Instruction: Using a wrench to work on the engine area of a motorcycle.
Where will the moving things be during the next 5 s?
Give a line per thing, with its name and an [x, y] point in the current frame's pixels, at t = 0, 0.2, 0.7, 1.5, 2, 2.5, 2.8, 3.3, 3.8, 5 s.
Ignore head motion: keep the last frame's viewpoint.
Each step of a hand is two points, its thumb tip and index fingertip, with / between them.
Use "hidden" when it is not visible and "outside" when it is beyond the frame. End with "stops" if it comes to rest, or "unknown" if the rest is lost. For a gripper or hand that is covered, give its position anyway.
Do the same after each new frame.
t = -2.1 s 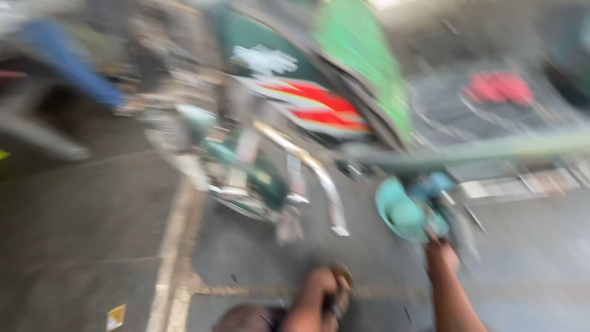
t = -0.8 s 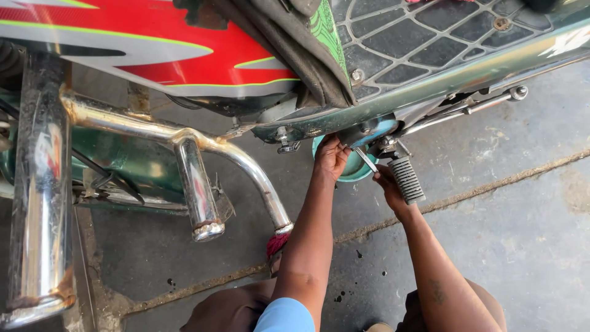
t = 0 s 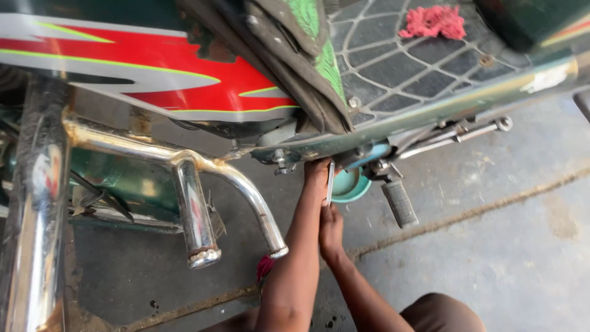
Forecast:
silver wrench: [330, 184] [329, 186] [340, 181] [355, 174] [340, 180] [365, 172] [350, 174] [322, 178] hidden [355, 155]
left hand: [330, 150]/[327, 144] [330, 155]/[331, 152] [329, 159]/[322, 153] [326, 153]/[324, 148] [327, 152]/[322, 149] [329, 151]/[323, 146] [328, 150]/[323, 143] [323, 149]/[320, 144] [332, 152]/[327, 146] [348, 128]/[350, 125]
right hand: [331, 204]/[329, 207] [328, 205]/[327, 214] [368, 181]/[373, 173] [359, 193]/[361, 189] [348, 198]/[349, 197] [369, 182]/[374, 178] [372, 175]/[381, 169] [331, 203]/[333, 203] [375, 178]/[379, 173] [342, 183]/[349, 178]

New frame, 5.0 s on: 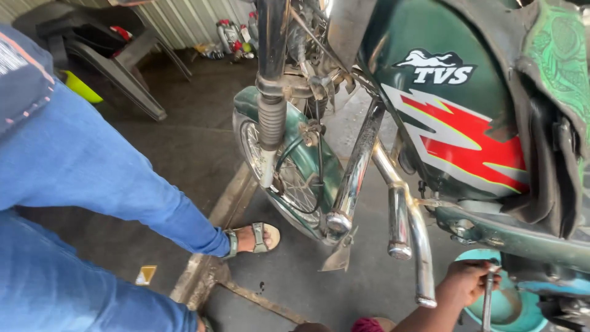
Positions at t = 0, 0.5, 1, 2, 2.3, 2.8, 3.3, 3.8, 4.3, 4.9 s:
silver wrench: [487, 300] [524, 302] [519, 296] [531, 302] [498, 304] [473, 293] [490, 312] [444, 294] [461, 297] [469, 302]
left hand: [497, 267]/[501, 266] [486, 245]/[489, 237] [490, 242]/[490, 238] [493, 251]/[496, 250] [491, 264]/[492, 261] [457, 254]/[458, 252] [459, 263]/[456, 254] [454, 260]/[454, 257] stops
right hand: [453, 316]/[465, 317] [495, 266]/[504, 258] [486, 248]/[502, 248] [501, 269]/[507, 258] outside [473, 330]/[469, 329] outside [427, 318]/[424, 324] [454, 317]/[457, 324] outside

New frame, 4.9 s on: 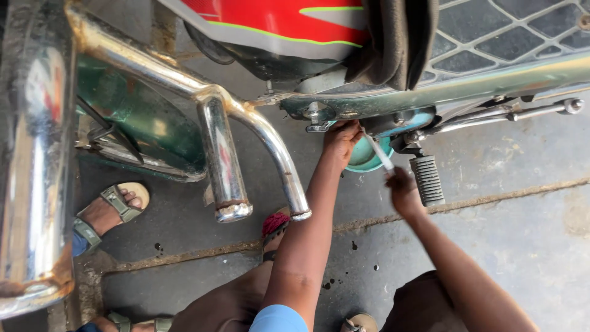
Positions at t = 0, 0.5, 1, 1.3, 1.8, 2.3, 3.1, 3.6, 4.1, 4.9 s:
silver wrench: [378, 152] [395, 155] [379, 155] [399, 153] [353, 167] [400, 156] [393, 162] [390, 164] [391, 155] [376, 139]
left hand: [356, 122]/[354, 118] [362, 127]/[357, 121] [361, 122]/[360, 120] [363, 124]/[358, 119] [356, 127]/[360, 132] [363, 132]/[358, 123] [362, 129]/[360, 125] [362, 131]/[357, 123] [365, 129]/[361, 126] [370, 110]/[370, 107]
right hand: [396, 181]/[393, 176] [396, 177]/[400, 174] [386, 181]/[388, 183] [404, 166]/[410, 159] [348, 191]/[352, 198] [404, 172]/[410, 173] [395, 184]/[392, 190] [385, 187]/[388, 189] [404, 193]/[408, 194] [375, 170]/[382, 183]

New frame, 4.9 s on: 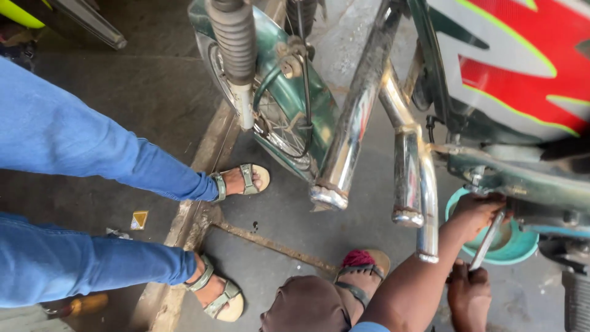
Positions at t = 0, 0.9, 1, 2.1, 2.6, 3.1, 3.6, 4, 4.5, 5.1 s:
silver wrench: [487, 241] hidden hidden hidden [497, 251] [501, 241] [515, 238] [510, 265] [518, 256] [470, 249]
left hand: [495, 211]/[496, 208] [499, 215]/[498, 206] [497, 215]/[496, 205] [491, 215]/[487, 205] [495, 207]/[494, 203] [487, 203]/[492, 204] [489, 203]/[488, 201] [490, 214]/[490, 209] [491, 214]/[489, 206] [482, 214]/[485, 218]
right hand: [472, 270]/[475, 287] [530, 275]/[551, 271] [530, 272]/[542, 268] [530, 272]/[538, 270] [489, 275]/[489, 282] [503, 272]/[499, 272] [543, 276]/[538, 276] [513, 280]/[516, 291] [527, 284]/[531, 281] [450, 265]/[452, 277]

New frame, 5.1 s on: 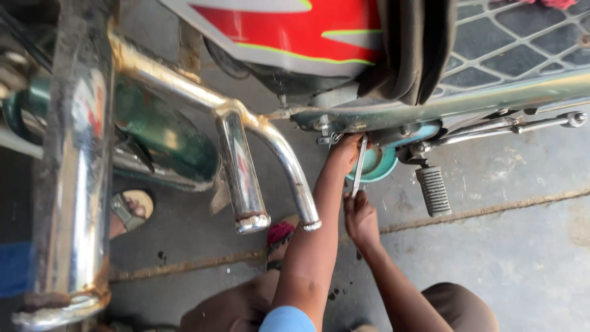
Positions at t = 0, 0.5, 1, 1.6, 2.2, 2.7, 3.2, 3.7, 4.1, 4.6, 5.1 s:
silver wrench: [360, 168] [360, 165] [360, 162] [369, 168] [377, 173] [368, 177] [381, 160] [372, 159] [391, 159] [385, 159] [374, 173]
teal plastic bowl: [367, 156] [367, 156] [367, 156] [362, 139] [281, 111] [293, 109] [345, 140] [378, 171] stops
left hand: [361, 126]/[365, 128] [361, 122]/[356, 116] [358, 123]/[355, 122] [329, 140]/[325, 143] [288, 133]/[284, 128] [294, 136]/[293, 129] [305, 141]/[300, 142] [342, 124]/[347, 124] [361, 129]/[360, 121] [356, 127]/[354, 122] [358, 125]/[358, 119]
right hand: [349, 191]/[356, 199] [401, 158]/[407, 152] [368, 183]/[367, 186] [417, 193]/[412, 196] [385, 194]/[381, 197] [375, 192]/[382, 202] [385, 178]/[383, 193] [386, 180]/[378, 192] [403, 172]/[399, 171] [398, 174]/[394, 177] [383, 182]/[377, 195]

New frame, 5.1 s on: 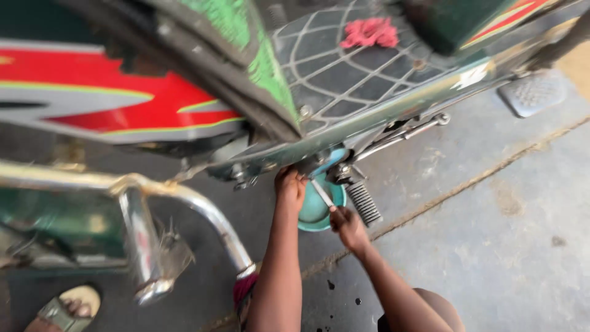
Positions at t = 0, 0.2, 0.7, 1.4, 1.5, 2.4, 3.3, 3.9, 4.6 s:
silver wrench: [323, 195] [300, 190] [302, 198] [319, 185] [335, 178] hidden [294, 180] [313, 168] [298, 200]
left hand: [300, 154]/[299, 149] [298, 152]/[294, 150] [295, 154]/[292, 150] [295, 155]/[295, 152] [297, 159]/[292, 155] [274, 144]/[277, 139] [281, 141]/[282, 131] [281, 139]/[283, 134] [282, 165]/[277, 169]
right hand: [332, 200]/[332, 213] [310, 211]/[309, 220] [344, 214]/[348, 221] [328, 202]/[328, 204] [339, 192]/[344, 197] unknown

